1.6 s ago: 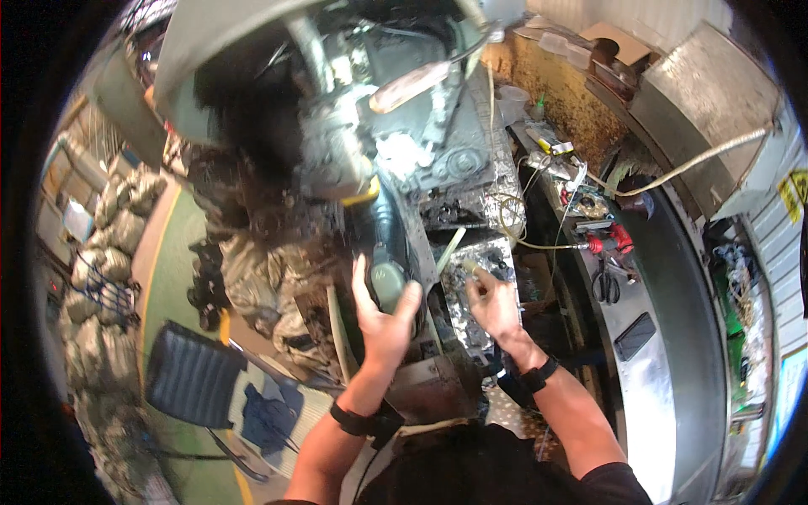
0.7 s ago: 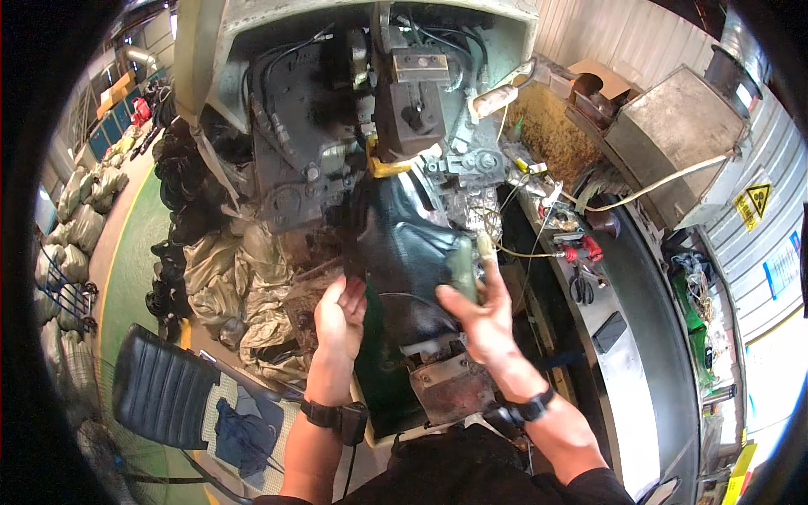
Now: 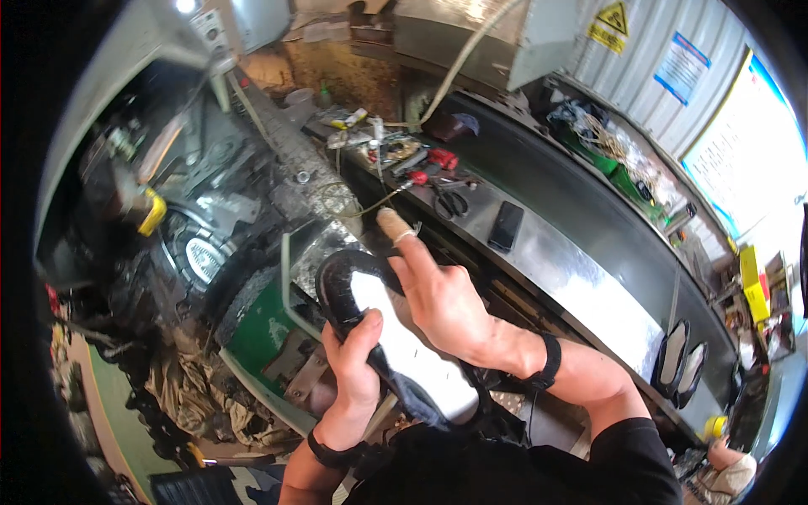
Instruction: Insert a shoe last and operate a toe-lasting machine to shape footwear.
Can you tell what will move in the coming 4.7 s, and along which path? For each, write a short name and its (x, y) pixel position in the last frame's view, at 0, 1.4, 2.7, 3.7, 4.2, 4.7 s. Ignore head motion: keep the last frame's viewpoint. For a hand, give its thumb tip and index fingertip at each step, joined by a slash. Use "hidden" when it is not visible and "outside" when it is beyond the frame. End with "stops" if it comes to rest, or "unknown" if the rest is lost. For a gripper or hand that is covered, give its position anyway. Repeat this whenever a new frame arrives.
black shoe on a last: (398, 341) (654, 276) (672, 300) stops
brown leather shoe upper: (448, 126) (448, 126) (531, 238) (558, 257) (567, 266) (610, 296)
green plastic shoe last: hidden hidden hidden hidden (523, 162) (576, 270)
left hand: (365, 318)/(375, 294) (567, 255)/(565, 244) (436, 132)/(431, 120) (455, 144)/(447, 138) (504, 175)/(519, 161) (564, 319)/(576, 319)
right hand: (400, 265)/(402, 227) (670, 277)/(681, 280) (562, 235)/(564, 247) (589, 256)/(587, 269) (604, 286)/(598, 284) (625, 340)/(615, 332)

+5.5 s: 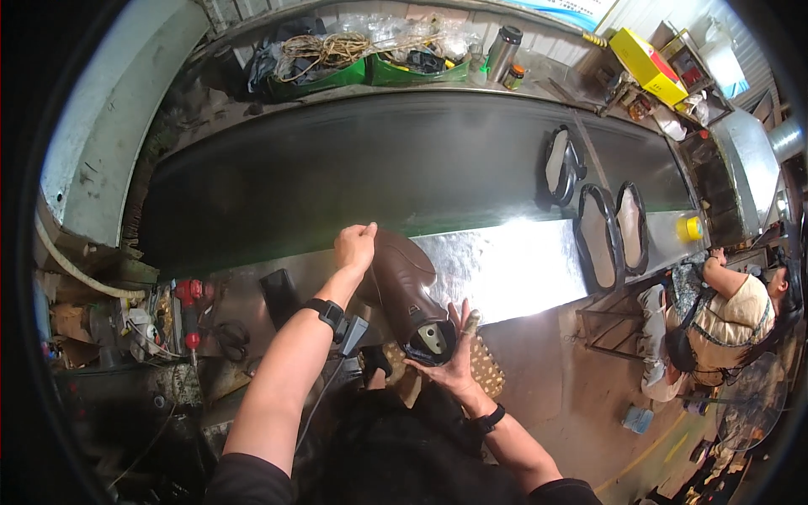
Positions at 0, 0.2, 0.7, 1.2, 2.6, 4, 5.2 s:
brown leather shoe upper: (407, 293) (401, 307) (384, 313) (312, 383) (241, 493) (242, 480) outside
green plastic shoe last: (431, 336) (431, 352) (423, 360) (390, 454) outside (296, 474) outside
left hand: (373, 226)/(366, 236) (371, 245)/(366, 260) (359, 263)/(350, 263) (220, 404)/(212, 402) outside outside outside
right hand: (410, 361)/(479, 317) (423, 369)/(460, 323) (420, 371)/(433, 329) (299, 421)/(281, 379) outside/(217, 504) (246, 418)/(236, 394) outside/(215, 501)

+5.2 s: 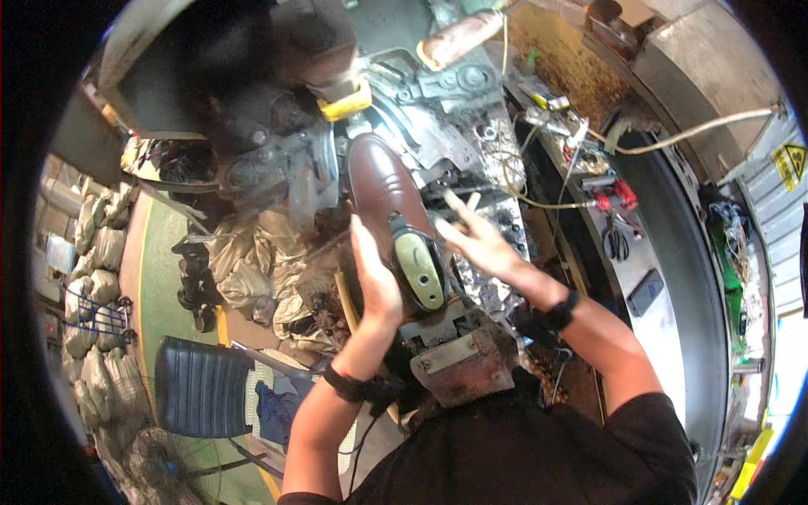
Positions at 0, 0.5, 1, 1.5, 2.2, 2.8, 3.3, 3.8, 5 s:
brown leather shoe upper: (389, 202) (393, 189) (376, 206) (373, 211) (381, 210) (392, 222) (396, 226) (398, 222) (596, 377)
green plastic shoe last: (419, 269) (417, 239) (397, 252) (395, 254) (401, 261) (404, 272) (421, 270) (429, 263) (594, 401)
left hand: (374, 224)/(381, 210) (439, 245)/(370, 215) (426, 252)/(362, 219) (425, 254)/(362, 218) (438, 266)/(362, 227) (432, 278)/(370, 235) (380, 281)/(349, 258) (347, 294)/(340, 281) (596, 347)/(612, 335)
right hand: (447, 234)/(452, 201) (477, 259)/(473, 250) (476, 253)/(473, 248) (474, 251)/(471, 248) (474, 249)/(470, 245) (481, 250)/(483, 246) (476, 249)/(477, 221) (410, 289)/(455, 207) (622, 335)/(644, 295)

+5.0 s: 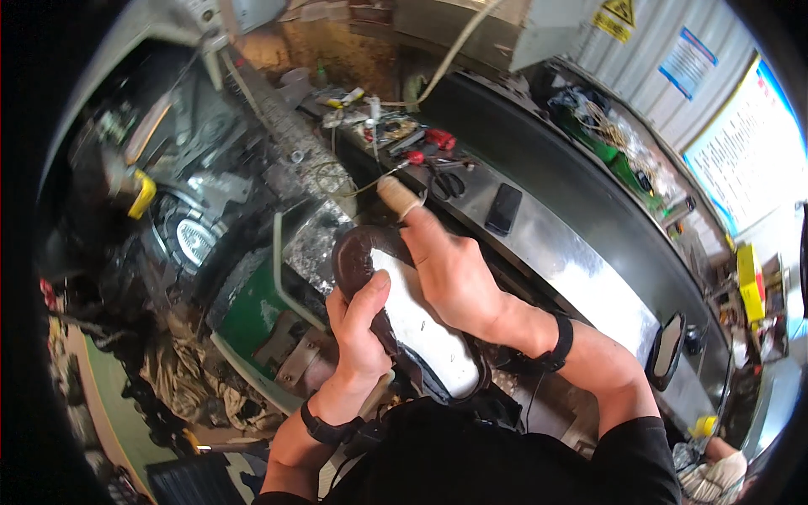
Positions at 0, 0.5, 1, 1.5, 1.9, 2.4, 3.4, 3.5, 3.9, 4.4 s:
brown leather shoe upper: (404, 309) (570, 241) (583, 237) (590, 266) (586, 255) (600, 246) (604, 240) (604, 240) (606, 237) (616, 273)
green plastic shoe last: (423, 335) (564, 271) (578, 256) (613, 325) (627, 300) (610, 222) (645, 245) (648, 247) (662, 257) (645, 227)
left hand: (369, 280)/(396, 261) (556, 220)/(545, 208) (573, 197)/(563, 193) (618, 233)/(611, 212) (583, 215)/(583, 224) (524, 233)/(522, 241) (564, 192)/(560, 204) (572, 195)/(569, 204) (625, 193)/(615, 176) (652, 293)/(665, 233)
right hand: (406, 255)/(404, 205) (580, 236)/(583, 194) (613, 254)/(611, 248) (573, 339)/(623, 306) (595, 309)/(645, 268) (614, 235)/(643, 208) (605, 239)/(640, 217) (618, 244)/(654, 221) (658, 270)/(656, 268) (638, 233)/(618, 220)

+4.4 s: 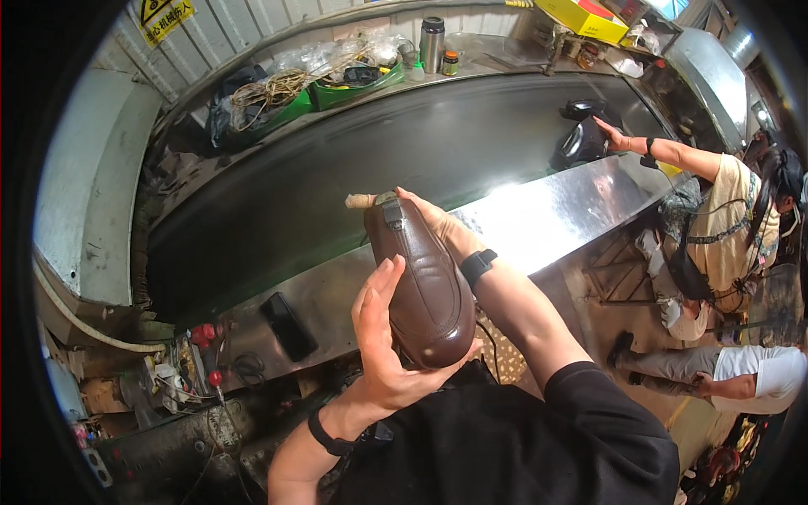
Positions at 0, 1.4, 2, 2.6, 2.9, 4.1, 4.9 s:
brown leather shoe upper: (423, 284) (449, 186) (561, 108) stops
left hand: (476, 343)/(396, 274) (340, 322)/(339, 316) (273, 327)/(291, 335) (397, 274)/(383, 238) (380, 241)/(374, 210) (331, 302)/(331, 293) (325, 302)/(325, 292)
right hand: (396, 186)/(361, 202) (484, 157)/(477, 156) (387, 338)/(352, 315) (332, 261)/(322, 231) (289, 244)/(302, 192) (415, 286)/(411, 253) (416, 291)/(412, 262)

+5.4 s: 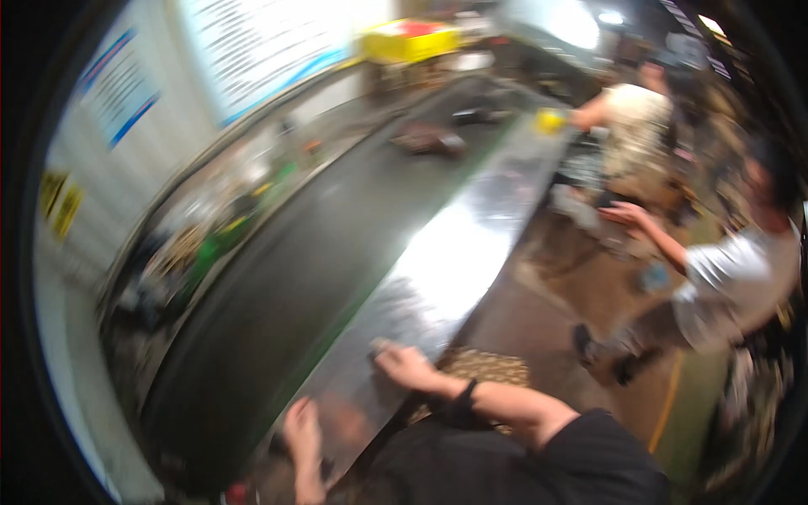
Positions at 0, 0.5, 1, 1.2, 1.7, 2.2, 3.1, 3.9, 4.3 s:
brown leather shoe upper: hidden hidden hidden hidden (255, 400) (291, 419) (322, 442) (362, 342) (378, 345)
left hand: (313, 404)/(308, 395) (243, 402)/(222, 391) (184, 381)/(177, 382) (196, 381)/(192, 378) (241, 405)/(242, 398) (263, 427)/(280, 413) (321, 439)/(306, 421) (212, 454)/(214, 460) (197, 487)/(194, 498)
right hand: (381, 360)/(375, 346) (372, 349)/(370, 341) (349, 366)/(348, 354) (337, 371)/(337, 343) (281, 416)/(264, 358) (314, 430)/(287, 379) (341, 444)/(305, 396) (405, 319)/(398, 313) (417, 322)/(418, 313)

